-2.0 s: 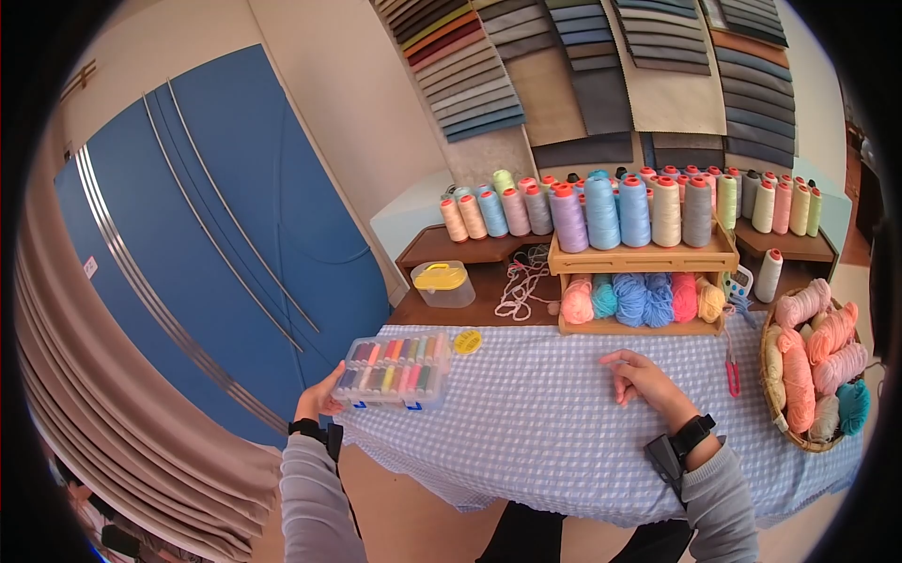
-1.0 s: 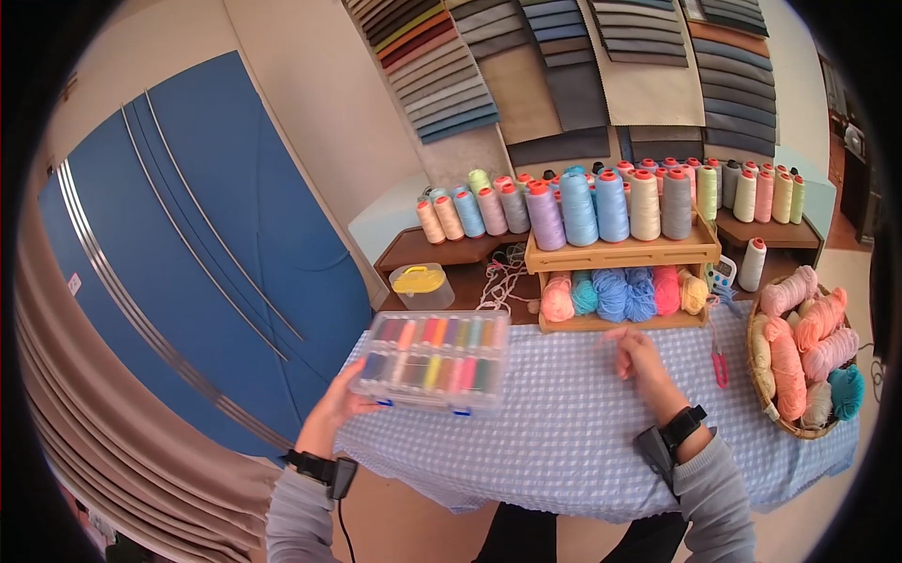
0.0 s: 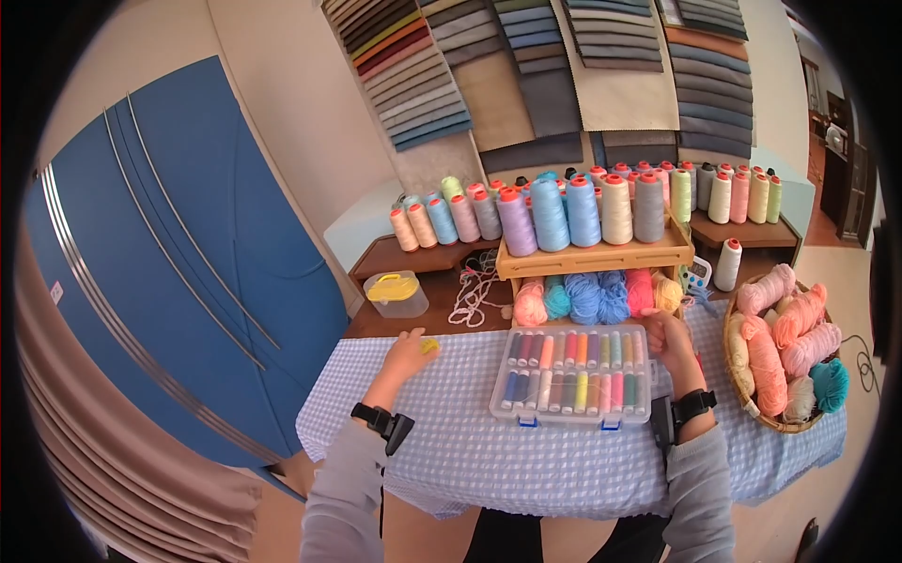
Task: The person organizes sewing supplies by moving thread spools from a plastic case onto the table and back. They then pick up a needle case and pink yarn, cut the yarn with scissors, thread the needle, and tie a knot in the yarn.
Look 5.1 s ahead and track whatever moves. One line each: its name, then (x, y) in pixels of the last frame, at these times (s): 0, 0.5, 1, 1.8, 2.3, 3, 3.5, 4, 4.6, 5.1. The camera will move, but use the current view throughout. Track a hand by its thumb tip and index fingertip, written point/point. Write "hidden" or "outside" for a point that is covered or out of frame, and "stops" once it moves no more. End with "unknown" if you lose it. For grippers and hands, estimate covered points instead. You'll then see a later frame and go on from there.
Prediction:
round yellow needle case: (428, 346) (425, 348) (426, 346) (426, 330) (427, 321) stops
left hand: (440, 351)/(425, 336) (435, 362)/(417, 343) (423, 345)/(417, 333) (436, 311)/(429, 297) (499, 329)/(506, 325) (513, 328)/(522, 330) (512, 328)/(520, 333) stops
right hand: (654, 310)/(645, 311) (653, 312)/(644, 312) (652, 311)/(643, 312) (650, 313)/(643, 316) (647, 330)/(640, 324) (633, 328)/(631, 330) stops

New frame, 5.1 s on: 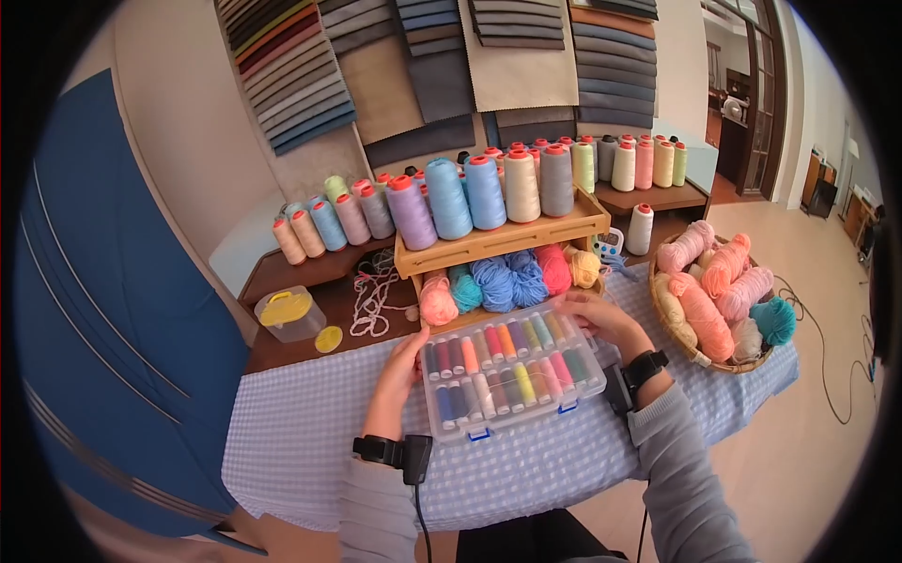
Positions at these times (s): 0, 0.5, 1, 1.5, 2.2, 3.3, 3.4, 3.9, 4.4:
left hand: (423, 326)/(429, 338) (424, 326)/(430, 338) (424, 326)/(434, 336) (425, 327)/(433, 336) (427, 350)/(429, 342) (435, 368)/(445, 348) (429, 355)/(445, 347) (413, 330)/(442, 354) (411, 326)/(422, 351)
right hand: (556, 304)/(555, 309) (557, 303)/(553, 306) (557, 303)/(555, 305) (560, 303)/(561, 326) (568, 306)/(563, 323) (587, 308)/(568, 316) (586, 306)/(568, 316) (583, 303)/(568, 315) (578, 308)/(567, 319)

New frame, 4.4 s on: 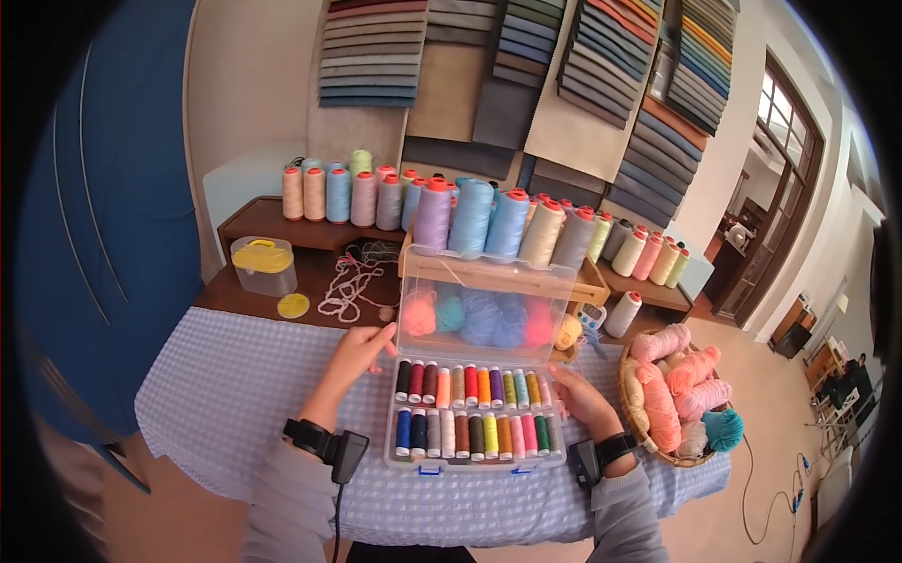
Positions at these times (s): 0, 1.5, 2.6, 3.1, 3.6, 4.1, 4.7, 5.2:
small brown thread spool: (430, 381) (430, 381) (430, 381) (430, 381) (440, 391) (451, 396) (457, 408) (449, 405)
small crimson thread spool: (416, 380) (416, 380) (416, 380) (416, 380) (416, 380) (420, 390) (421, 398) hidden
small peach thread spool: (444, 386) (444, 386) (444, 386) (444, 386) (465, 390) (480, 395) (485, 408) (476, 404)
left hand: (392, 326)/(391, 354) (426, 362)/(421, 359) (438, 373)/(440, 367) (438, 372)/(439, 366) (456, 379)/(457, 366) (447, 400)/(474, 375) (457, 423)/(471, 398) (449, 413)/(460, 394)

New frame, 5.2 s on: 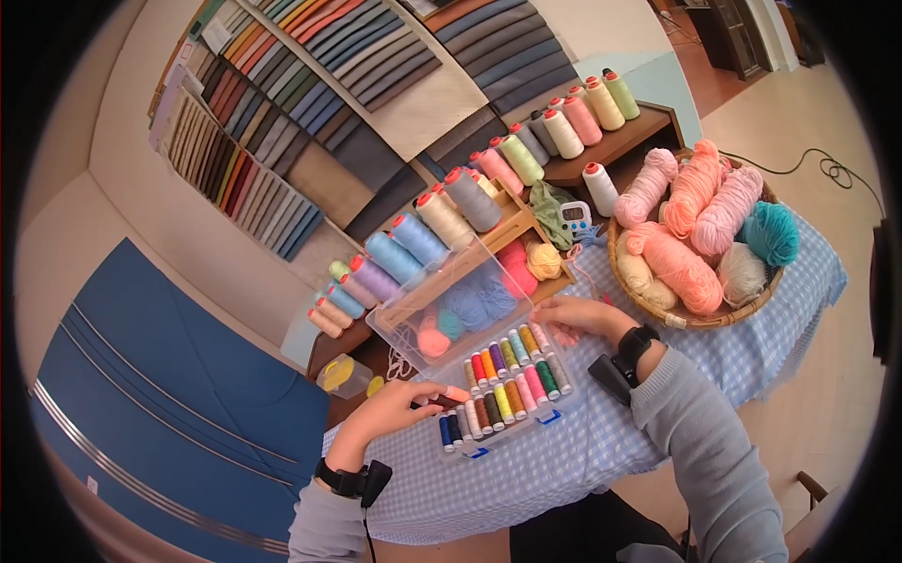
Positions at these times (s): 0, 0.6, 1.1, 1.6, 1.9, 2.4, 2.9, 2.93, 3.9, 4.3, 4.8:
small brown thread spool: (447, 401) (446, 401) (452, 396) (450, 398) (447, 396) (440, 382) (449, 382) (449, 380) (436, 369) stops
small crimson thread spool: hidden hidden (445, 404) (443, 406) (439, 399) (431, 387) (441, 387) (443, 385) (435, 385) (431, 385) (437, 391)
small peach thread spool: (455, 393) (456, 393) (453, 380) (450, 378) (449, 383) (448, 372) (455, 372) (456, 371) (452, 389) (454, 386) (460, 384)
left hand: (439, 410)/(446, 390) (442, 412)/(446, 395) (435, 399)/(446, 385) (436, 401)/(447, 380) (436, 408)/(442, 383) (424, 376)/(434, 364) (438, 364)/(443, 367) (438, 362)/(444, 366) (447, 370)/(437, 370) (424, 371)/(423, 341) (428, 380)/(433, 332)

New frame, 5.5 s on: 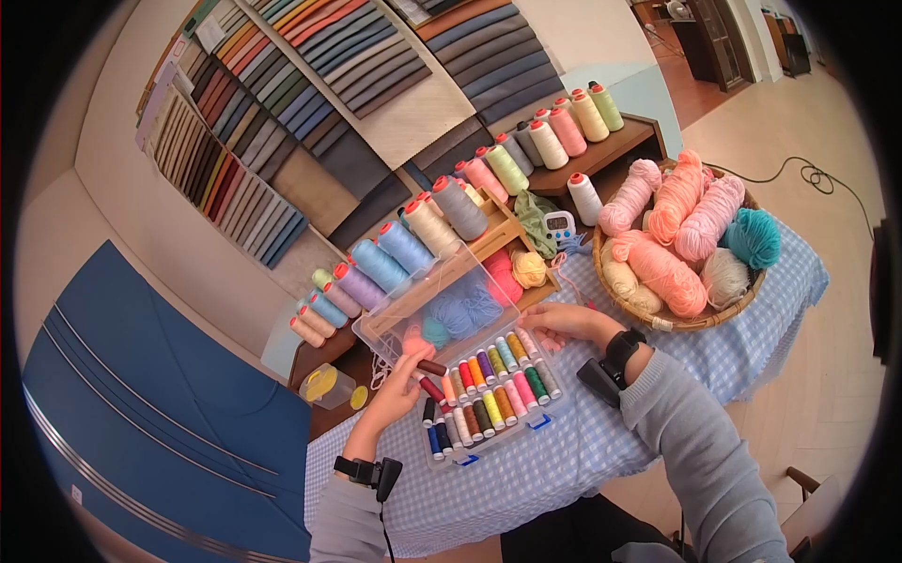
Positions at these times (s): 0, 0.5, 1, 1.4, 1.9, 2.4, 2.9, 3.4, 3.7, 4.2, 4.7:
small brown thread spool: (433, 367) (429, 376) (422, 362) (396, 369) (386, 382) (377, 394) (387, 395) (401, 401) (418, 404) (414, 401) (416, 396)
left hand: (416, 388)/(429, 349) (416, 384)/(413, 342) (416, 381)/(416, 353) (417, 422)/(408, 383) unknown

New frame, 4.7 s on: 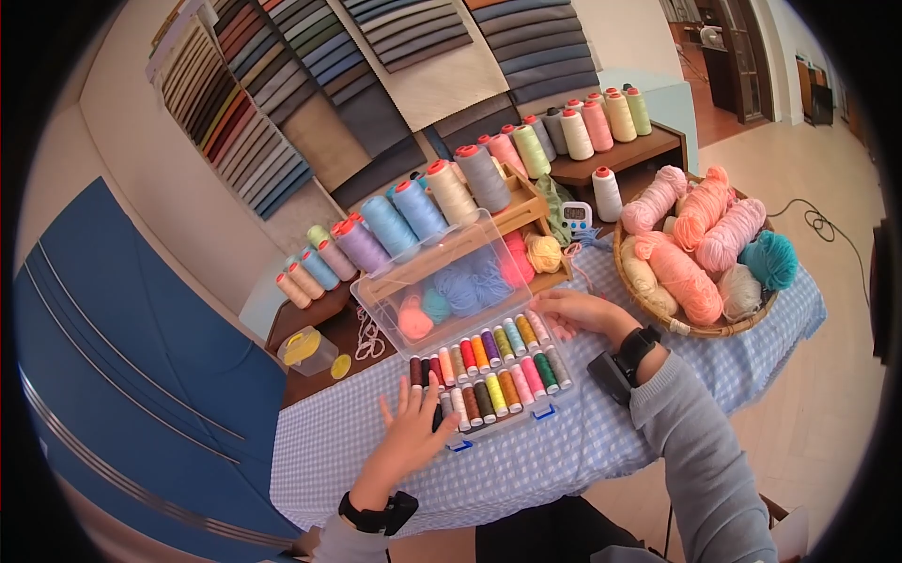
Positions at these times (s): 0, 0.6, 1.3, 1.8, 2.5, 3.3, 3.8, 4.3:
small blue thread spool: (425, 421) (425, 421) (425, 421) (425, 421) (425, 421) (427, 426) (426, 427) (410, 412)
left hand: (456, 416)/(427, 376) (343, 358)/(370, 349) (370, 359)/(400, 343) (357, 360)/(382, 340) unknown
right hand: (532, 305)/(537, 315) (531, 304)/(534, 315) (531, 302)/(529, 311) (520, 325)/(521, 290) (420, 445)/(401, 423) (420, 442)/(397, 421) (422, 443)/(396, 421) (405, 432)/(376, 405)

